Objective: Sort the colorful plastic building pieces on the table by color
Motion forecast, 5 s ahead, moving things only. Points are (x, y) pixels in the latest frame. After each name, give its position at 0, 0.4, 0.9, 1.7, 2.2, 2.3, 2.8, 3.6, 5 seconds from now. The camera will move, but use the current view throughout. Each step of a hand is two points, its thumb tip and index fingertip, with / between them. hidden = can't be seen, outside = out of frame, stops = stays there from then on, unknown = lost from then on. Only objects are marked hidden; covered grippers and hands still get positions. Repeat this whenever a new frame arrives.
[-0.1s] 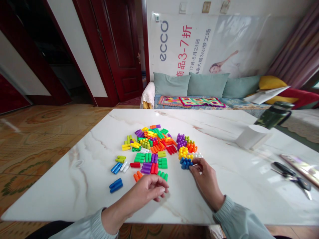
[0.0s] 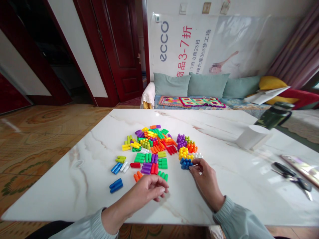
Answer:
red two-peg building piece: (135, 165) (135, 165) (135, 165) (142, 160) (161, 178) (162, 179) (168, 184) (203, 162) (197, 163)
left hand: (166, 190)/(167, 189) (149, 176)/(150, 175) (127, 170)/(128, 171) (144, 165)/(144, 160) (163, 180)/(157, 174) (165, 184)/(159, 177) (169, 188)/(169, 185) (168, 192)/(171, 192) (173, 151)/(175, 147)
right hand: (191, 166)/(193, 164) (189, 167)/(193, 165) (171, 190)/(168, 193) (170, 190)/(166, 192) (164, 187)/(166, 182) (163, 189)/(166, 184) (169, 187)/(171, 186) (205, 162)/(205, 162) (179, 189)/(175, 189)

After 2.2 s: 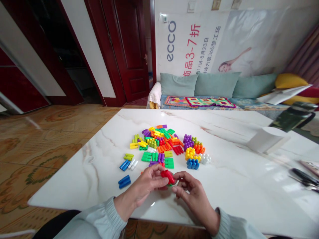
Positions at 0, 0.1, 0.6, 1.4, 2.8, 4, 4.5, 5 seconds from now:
red two-peg building piece: (168, 177) (169, 178) (176, 183) (211, 164) (204, 163) stops
red three-peg building piece: (178, 150) (178, 150) (178, 150) (178, 150) (181, 149) (207, 171) (207, 168) (207, 167)
left hand: (171, 179)/(164, 173) (172, 183)/(166, 176) (177, 188)/(176, 184) (175, 192)/(178, 192) (180, 151)/(182, 147) (177, 204)/(179, 204) stops
right hand: (171, 186)/(173, 181) (170, 188)/(172, 183) (176, 186)/(178, 185) (213, 163)/(214, 163) (186, 189)/(182, 189) (210, 172)/(211, 171) (213, 168)/(212, 167) (212, 168)/(211, 166)

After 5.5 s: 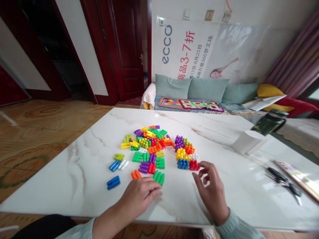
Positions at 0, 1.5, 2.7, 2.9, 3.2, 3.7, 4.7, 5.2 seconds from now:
red two-peg building piece: (152, 168) (152, 168) (157, 169) (162, 177) (163, 178) (163, 180) (177, 130) (177, 132)
left hand: (158, 188)/(161, 189) (143, 163)/(151, 156) (155, 170)/(157, 167) (161, 179)/(158, 175) (161, 183)/(160, 178) (162, 186)/(162, 180) (158, 187)/(162, 186) (155, 179)/(158, 178)
right hand: (195, 174)/(197, 167) (166, 182)/(162, 178) (166, 181)/(166, 169) (164, 180)/(164, 178) (167, 180)/(164, 178) (165, 182)/(164, 181) (180, 131)/(177, 131) (179, 129)/(177, 126)

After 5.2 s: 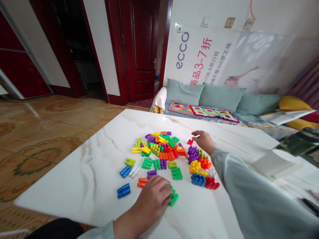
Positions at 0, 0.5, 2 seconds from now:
green three-peg building piece: (172, 197) (175, 205) (185, 207)
left hand: (169, 195)/(173, 195) (156, 171)/(161, 167) (166, 153)/(171, 151)
right hand: (194, 139)/(191, 136) (179, 198)/(175, 197) (181, 205)/(175, 201)

